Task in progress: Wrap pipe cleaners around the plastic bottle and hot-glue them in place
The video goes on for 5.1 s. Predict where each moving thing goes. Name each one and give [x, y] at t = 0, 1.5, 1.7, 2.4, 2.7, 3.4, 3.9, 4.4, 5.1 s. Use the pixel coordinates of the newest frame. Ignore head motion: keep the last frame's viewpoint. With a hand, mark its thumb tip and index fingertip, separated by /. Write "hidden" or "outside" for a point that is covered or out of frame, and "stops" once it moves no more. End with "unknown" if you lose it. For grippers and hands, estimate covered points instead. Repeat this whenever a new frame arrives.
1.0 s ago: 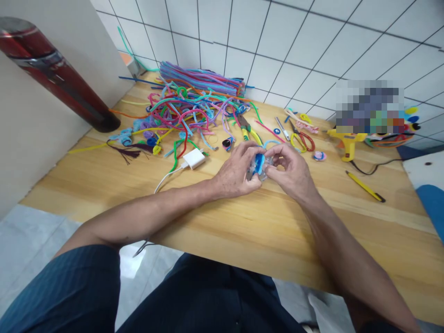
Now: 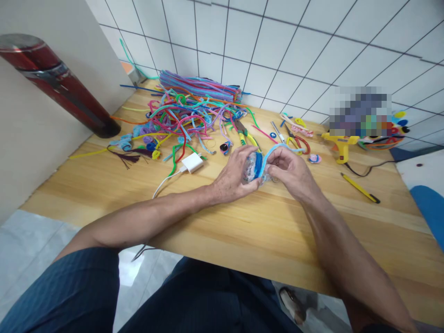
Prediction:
light blue pipe cleaner: [271, 152] [309, 158] [311, 160] [322, 150] [320, 149] [310, 150] [308, 150] [334, 161] [306, 153]
left hand: [259, 180]/[260, 151] [259, 183]/[263, 156] [262, 178]/[259, 156] [261, 184]/[264, 162] [264, 184]/[265, 155] [261, 181]/[264, 160] [262, 177]/[260, 157] [262, 180]/[262, 156] [263, 184]/[266, 159]

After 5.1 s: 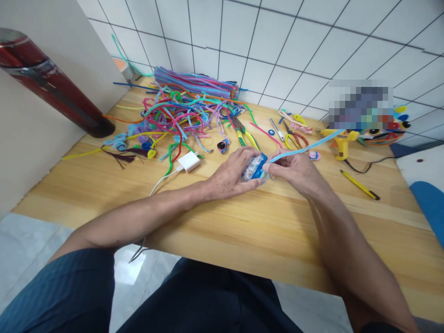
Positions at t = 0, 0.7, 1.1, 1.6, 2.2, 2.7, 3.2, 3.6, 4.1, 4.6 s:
light blue pipe cleaner: [305, 150] [308, 150] [332, 161] [303, 147] [299, 135] [301, 134] [314, 153] [335, 154] [306, 145] [302, 138]
left hand: [261, 183]/[264, 157] [259, 176]/[260, 153] [261, 180]/[263, 155] [260, 179]/[264, 155] [258, 178]/[263, 152] [258, 183]/[264, 152] [259, 181]/[263, 150] [259, 181]/[263, 151] [257, 180]/[261, 150] [256, 176]/[260, 149]
right hand: [261, 167]/[267, 167] [262, 164]/[262, 170] [264, 169]/[262, 173] [262, 166]/[265, 170] [263, 158]/[268, 160] [262, 157]/[267, 159] [261, 171]/[260, 170] [261, 169]/[262, 173] [257, 164]/[260, 162] [259, 158]/[263, 159]

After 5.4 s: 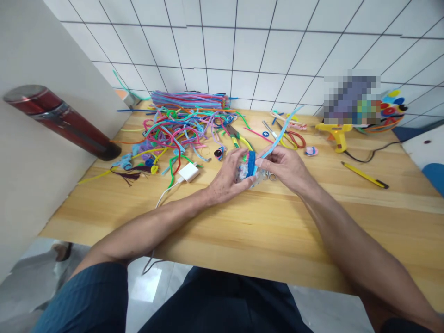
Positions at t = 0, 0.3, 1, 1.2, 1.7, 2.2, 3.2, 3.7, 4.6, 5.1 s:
light blue pipe cleaner: [279, 138] [278, 138] [272, 140] [269, 140] [268, 140] [266, 138] [266, 146] [264, 144] [264, 148] [266, 152]

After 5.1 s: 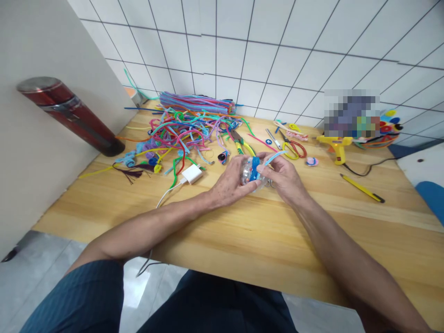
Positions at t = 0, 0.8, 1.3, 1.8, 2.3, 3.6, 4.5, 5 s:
light blue pipe cleaner: [270, 159] [270, 161] [270, 160] [267, 163] [266, 165] [266, 171] [266, 171] [262, 172]
left hand: [259, 183]/[253, 160] [260, 184]/[254, 162] [258, 181]/[253, 162] [258, 185]/[257, 161] [259, 179]/[255, 158] [260, 184]/[258, 162] [260, 188]/[262, 163] [259, 183]/[257, 162]
right hand: [256, 167]/[261, 164] [255, 169]/[262, 168] [261, 166]/[265, 166] [257, 168]/[262, 167] [259, 165]/[261, 165] [261, 175]/[261, 176] stops

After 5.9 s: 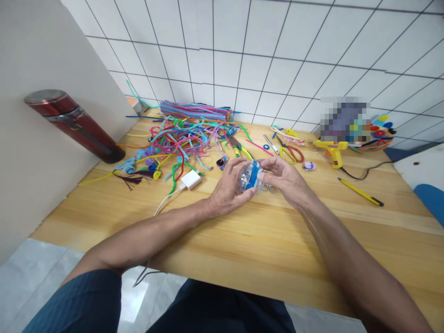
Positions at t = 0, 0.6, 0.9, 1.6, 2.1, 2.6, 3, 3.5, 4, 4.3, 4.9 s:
left hand: [255, 190]/[253, 162] [255, 187]/[249, 163] [254, 187]/[249, 161] [252, 185]/[246, 165] [255, 187]/[248, 167] [254, 185]/[248, 166] [253, 185]/[250, 165] [252, 183]/[251, 166] [252, 184]/[249, 165] [250, 185]/[248, 166] [248, 181]/[245, 164]
right hand: [255, 175]/[262, 167] [252, 178]/[260, 173] [252, 177]/[257, 173] [259, 171]/[261, 174] [256, 176]/[256, 178] [253, 174]/[256, 169] [253, 174]/[254, 166] [251, 175]/[254, 166] [251, 175]/[254, 167] [251, 175]/[253, 166] [274, 159]/[273, 158]

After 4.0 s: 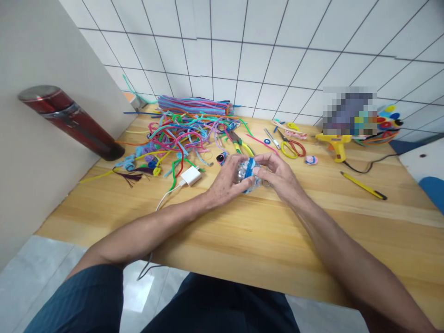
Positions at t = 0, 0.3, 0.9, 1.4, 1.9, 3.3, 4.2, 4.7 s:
clear plastic bottle with blue band: [248, 172] [247, 172] [247, 173] [246, 168] [244, 164] [240, 160] stops
light blue pipe cleaner: [253, 168] [253, 167] [250, 169] [249, 164] [247, 159] [243, 156] stops
yellow hot glue gun: [336, 142] [336, 142] [336, 142] [336, 141] [367, 122] [275, 173] stops
left hand: [252, 179]/[250, 160] [250, 180]/[248, 160] [249, 176]/[245, 159] [247, 174]/[244, 156] [246, 169]/[240, 151] stops
right hand: [252, 170]/[255, 161] [252, 169]/[254, 161] [275, 153]/[273, 153] [339, 146]/[343, 148] [340, 130]/[342, 128] [276, 172]/[264, 157] stops

